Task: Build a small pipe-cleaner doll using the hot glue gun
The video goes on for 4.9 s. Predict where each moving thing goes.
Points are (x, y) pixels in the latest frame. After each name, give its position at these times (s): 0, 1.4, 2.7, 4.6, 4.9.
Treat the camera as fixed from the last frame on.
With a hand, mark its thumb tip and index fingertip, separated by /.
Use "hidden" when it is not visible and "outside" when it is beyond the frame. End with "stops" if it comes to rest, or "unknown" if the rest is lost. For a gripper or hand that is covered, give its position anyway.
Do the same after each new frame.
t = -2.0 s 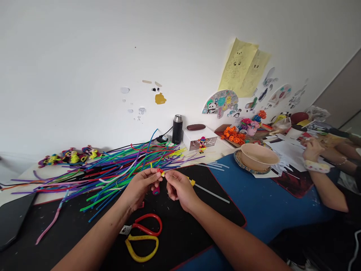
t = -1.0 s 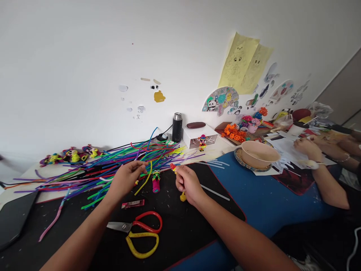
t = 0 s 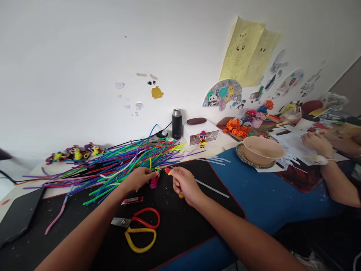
magenta and green pipe-cleaner doll: (155, 178) (130, 142) (132, 141) (128, 140) (127, 142)
red and yellow pipe-cleaner doll arm: (168, 171) (148, 161) (145, 157) stops
left hand: (162, 172)/(149, 182) (133, 153)/(132, 159) stops
right hand: (170, 171)/(173, 174) (150, 160)/(154, 164) (146, 158)/(149, 159) (150, 157)/(148, 158) (146, 158)/(143, 159)

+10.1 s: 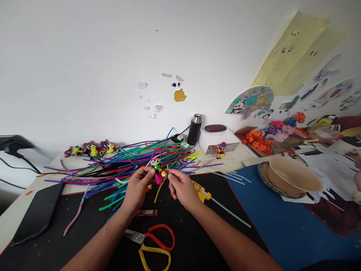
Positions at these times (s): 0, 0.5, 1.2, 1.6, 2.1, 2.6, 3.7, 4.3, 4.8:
left hand: (156, 170)/(155, 173) (156, 170)/(155, 173) (157, 171)/(156, 174) (157, 171)/(156, 173) (157, 171)/(156, 174) (154, 169)/(153, 172) (153, 168)/(155, 173) (145, 164)/(149, 168) (146, 164)/(149, 167)
right hand: (167, 173)/(162, 171) (166, 174)/(161, 173) (166, 174)/(161, 174) (166, 174)/(161, 174) (165, 175)/(161, 173) (166, 175)/(162, 173) (160, 181)/(160, 184) (162, 179)/(163, 182) (164, 184)/(166, 188)

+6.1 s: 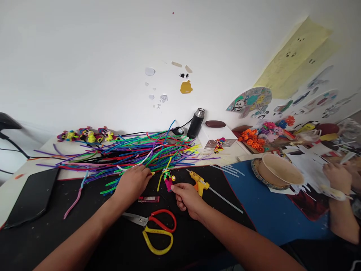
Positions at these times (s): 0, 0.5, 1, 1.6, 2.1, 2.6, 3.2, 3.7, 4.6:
red and yellow pipe-cleaner doll arm: (152, 174) (156, 172) (158, 176) (164, 177) (169, 181) (166, 181) (164, 184) (163, 183) (156, 173)
left hand: (151, 175)/(151, 178) (154, 175)/(155, 176) (156, 178)/(157, 179) (161, 179)/(162, 178) (162, 183)/(168, 181) (164, 179)/(163, 181) (163, 180)/(162, 183) (161, 182)/(161, 177) (156, 172)/(155, 174)
right hand: (169, 185)/(172, 190) (168, 185)/(171, 193) (167, 187)/(172, 196) (172, 181)/(170, 187) (169, 180)/(169, 185) (168, 182)/(168, 185) (166, 186)/(165, 185) (165, 183)/(165, 189) (167, 194)/(164, 202)

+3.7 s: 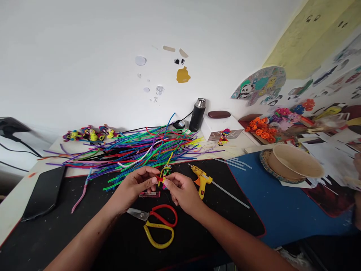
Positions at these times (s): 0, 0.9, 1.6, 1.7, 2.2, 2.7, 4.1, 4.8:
red and yellow pipe-cleaner doll arm: (160, 180) (152, 170) (155, 163) (157, 163) (162, 175) (165, 181) (161, 181) (145, 166)
left hand: (158, 178)/(159, 173) (152, 168)/(152, 170) (158, 164)/(156, 165) (159, 163)/(157, 165) (159, 173)/(160, 173) (160, 183)/(163, 184) (161, 177)/(159, 185) (149, 165)/(146, 169)
right hand: (163, 179)/(164, 184) (165, 191)/(164, 198) (164, 197)/(163, 204) (164, 198)/(163, 204) (171, 182)/(169, 189) (167, 178)/(165, 183) (165, 181)/(161, 182) (167, 185)/(163, 189)

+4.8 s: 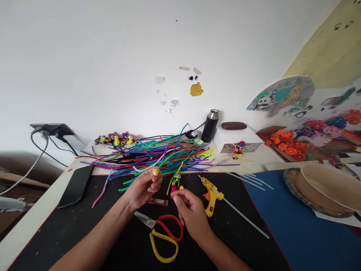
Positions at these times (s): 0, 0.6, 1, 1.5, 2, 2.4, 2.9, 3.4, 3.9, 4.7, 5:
red and yellow pipe-cleaner doll arm: (156, 172) (153, 163) (151, 164) (148, 168) (148, 173) (171, 183) (173, 192) (173, 194) (173, 192) (170, 193) (171, 199)
left hand: (159, 172)/(156, 176) (157, 165)/(153, 165) (155, 166)/(153, 165) (155, 170)/(150, 169) (153, 171)/(151, 174) (171, 177)/(168, 183) (172, 185)/(170, 193) (170, 188)/(169, 193) (168, 184)/(167, 188) (174, 193)/(171, 198) (174, 200)/(171, 206)
right hand: (174, 194)/(170, 198) (167, 207)/(164, 211) (168, 207)/(165, 211) (169, 206)/(166, 211) (169, 206)/(166, 211) (178, 196)/(173, 200) (175, 193)/(173, 198) (175, 194)/(174, 199) (176, 193)/(175, 198) (172, 198)/(172, 196) (177, 194)/(173, 192)

